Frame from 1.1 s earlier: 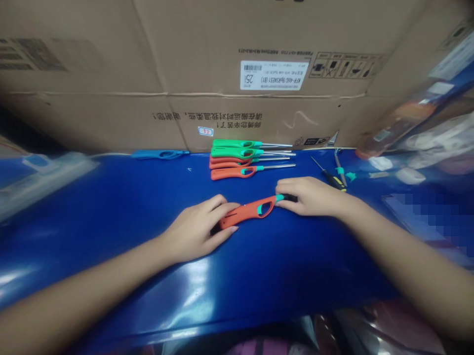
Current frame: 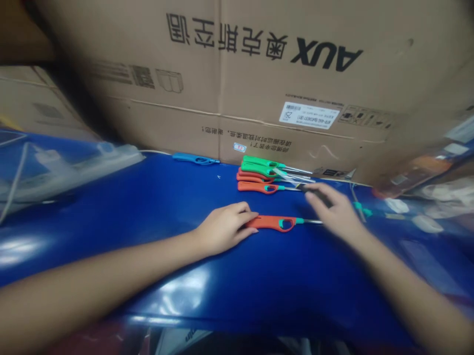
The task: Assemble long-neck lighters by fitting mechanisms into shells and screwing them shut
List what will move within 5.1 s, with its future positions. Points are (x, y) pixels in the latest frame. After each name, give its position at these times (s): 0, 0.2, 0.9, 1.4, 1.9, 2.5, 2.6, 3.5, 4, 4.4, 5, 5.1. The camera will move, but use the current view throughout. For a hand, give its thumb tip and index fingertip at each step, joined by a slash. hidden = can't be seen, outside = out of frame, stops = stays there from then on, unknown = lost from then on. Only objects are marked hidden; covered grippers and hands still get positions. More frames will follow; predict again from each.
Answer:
orange long-neck lighter: (278, 224) (266, 226) (272, 227) (280, 230) (283, 227) (283, 227) (283, 227) (283, 227) (283, 227) (282, 227) (277, 227) (278, 227)
black and yellow screwdriver: (311, 191) (263, 209) (237, 188) (274, 190) (296, 199) (295, 200) (299, 196) (306, 205) (307, 207) (310, 208) (315, 219) (317, 220)
tiny metal screw: (218, 177) (218, 177) (214, 177) (237, 183) (251, 195) (252, 203) (254, 204) (262, 223) (261, 224) (263, 228) hidden hidden
left hand: (257, 230)/(259, 216) (258, 236)/(259, 224) (253, 237)/(259, 224) (260, 244)/(265, 227) (250, 199)/(257, 198) (253, 202)/(253, 201) (253, 204)/(252, 204) (263, 229)/(258, 230) (263, 229)/(259, 231) (264, 234)/(261, 235) (265, 234)/(263, 237) (265, 237)/(264, 239)
right hand: (307, 193)/(302, 188) (262, 211)/(257, 211) (235, 191)/(234, 190) (283, 188)/(295, 204) (302, 197)/(299, 199) (300, 196)/(301, 197) (308, 190)/(306, 191) (316, 187)/(307, 199) (315, 190)/(309, 199) (313, 198)/(306, 195) (305, 224)/(321, 198) (302, 224)/(327, 197)

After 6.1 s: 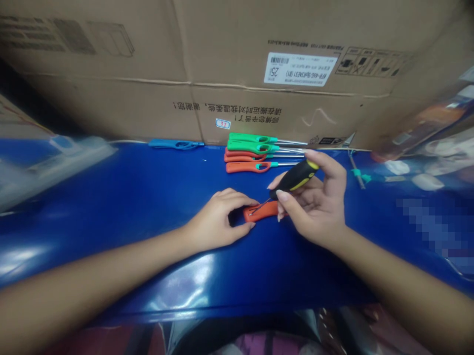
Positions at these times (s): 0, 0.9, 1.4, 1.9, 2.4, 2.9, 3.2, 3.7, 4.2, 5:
black and yellow screwdriver: (289, 181) (284, 185) (276, 183) (260, 172) (272, 179) (264, 183) (253, 179) (255, 185) (265, 178) (253, 175)
right hand: (278, 199)/(304, 155) (279, 201)/(299, 159) (267, 202)/(284, 158) (259, 191)/(254, 143) (256, 196)/(262, 146) (269, 184)/(252, 154) (259, 175)/(225, 148) (250, 191)/(231, 176) (261, 177)/(238, 165) (257, 168)/(225, 145)

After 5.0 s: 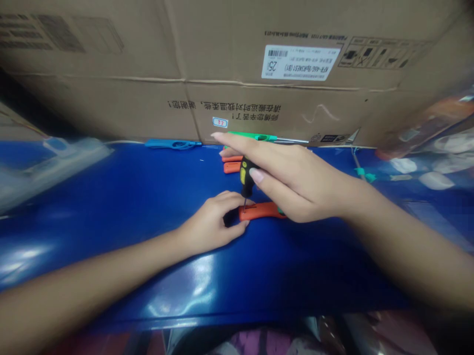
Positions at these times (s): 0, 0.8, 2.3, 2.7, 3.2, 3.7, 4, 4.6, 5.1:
black and yellow screwdriver: (247, 179) (245, 182) (256, 182) (253, 181) (244, 184) (252, 183) (251, 185) (243, 182) (247, 183)
right hand: (250, 173)/(217, 147) (247, 178)/(219, 164) (243, 188)/(243, 175) (245, 187)/(234, 167) (254, 180)/(219, 170) (245, 196)/(227, 172) (242, 199)/(224, 176) (249, 183)/(212, 172) (248, 192)/(229, 181)

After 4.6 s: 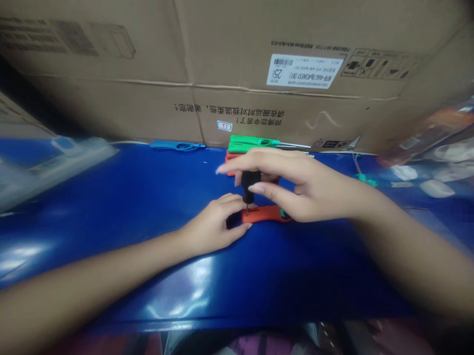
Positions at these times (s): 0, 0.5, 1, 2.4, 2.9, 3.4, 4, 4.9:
orange long-neck lighter: (273, 213) (272, 213) (275, 213) (270, 209) (256, 168) stops
black and yellow screwdriver: hidden hidden (256, 181) (370, 158) (347, 182) (348, 177) (349, 186) (362, 186)
blue lighter shell half: (177, 145) (177, 145) (177, 145) (177, 145) (177, 145) (177, 145) (190, 141) (251, 201)
blue lighter shell half: (177, 148) (177, 148) (177, 148) (177, 148) (177, 148) (177, 148) (190, 145) (254, 207)
left hand: (250, 223)/(259, 211) (251, 223)/(255, 216) (252, 223)/(261, 212) (248, 220)/(256, 204) (237, 175)/(241, 165) (240, 166)/(241, 153) (190, 151)/(186, 146) (236, 213)/(235, 212)
right hand: (256, 186)/(220, 174) (254, 194)/(236, 184) (260, 184)/(247, 183) (344, 155)/(354, 153) (340, 193)/(335, 187) (333, 184)/(331, 179) (332, 177)/(330, 170) (276, 210)/(265, 201)

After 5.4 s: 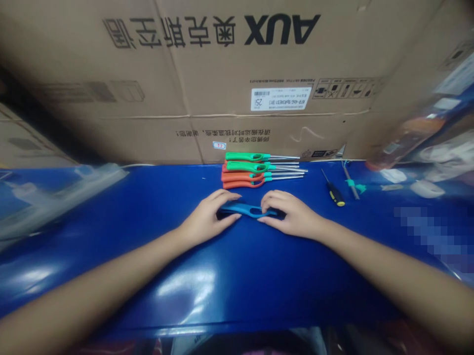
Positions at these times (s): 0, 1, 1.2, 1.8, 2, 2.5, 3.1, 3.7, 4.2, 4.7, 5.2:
blue lighter shell half: (246, 209) (248, 208) (247, 208) (249, 203) (247, 204) (246, 199) stops
blue lighter shell half: (246, 212) (246, 230) (246, 218) stops
lighter mechanism with metal neck and wires: (350, 182) (350, 182) (350, 182) (349, 176) (340, 176) (309, 173) (270, 208) (271, 209) (270, 207) (269, 205) (269, 214)
left hand: (239, 214)/(243, 199) (241, 216)/(240, 204) (242, 218)/(243, 206) (236, 220)/(246, 212) (233, 219)/(246, 211) (230, 217)/(244, 207) (240, 214)/(244, 208) (238, 216)/(248, 213) (238, 218)/(248, 214) (237, 212)/(241, 202) (237, 213)/(243, 196)
right hand: (260, 220)/(264, 217) (267, 222)/(281, 224) (266, 220)/(268, 215) (344, 179)/(351, 178) unknown

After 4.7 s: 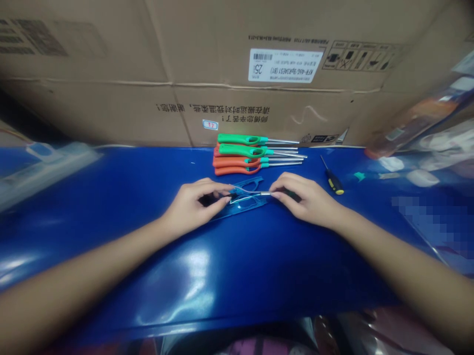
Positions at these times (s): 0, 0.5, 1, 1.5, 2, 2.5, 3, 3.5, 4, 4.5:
blue lighter shell half: (241, 207) (241, 207) (241, 207) (240, 212) (241, 213) (241, 215) (241, 216) (241, 215) stops
lighter mechanism with metal neck and wires: (268, 193) (267, 204) (267, 201) (271, 201) (267, 205) (267, 214) (253, 215) (260, 215) (262, 215) (259, 213)
left hand: (230, 200)/(235, 190) (229, 202)/(237, 184) (232, 205)/(239, 200) (235, 211)/(243, 205) (236, 212)/(245, 206) (235, 210)/(247, 208) (238, 212)/(246, 206) (237, 212)/(241, 210) (237, 223)/(243, 214) (238, 221)/(241, 208)
right hand: (275, 196)/(272, 195) (276, 205)/(271, 203) (274, 201)/(271, 202) (274, 200)/(275, 202) (269, 203)/(270, 204) (272, 212)/(275, 215) (257, 219)/(254, 220) (262, 219)/(262, 221) (264, 221)/(263, 222) (263, 221)/(256, 217)

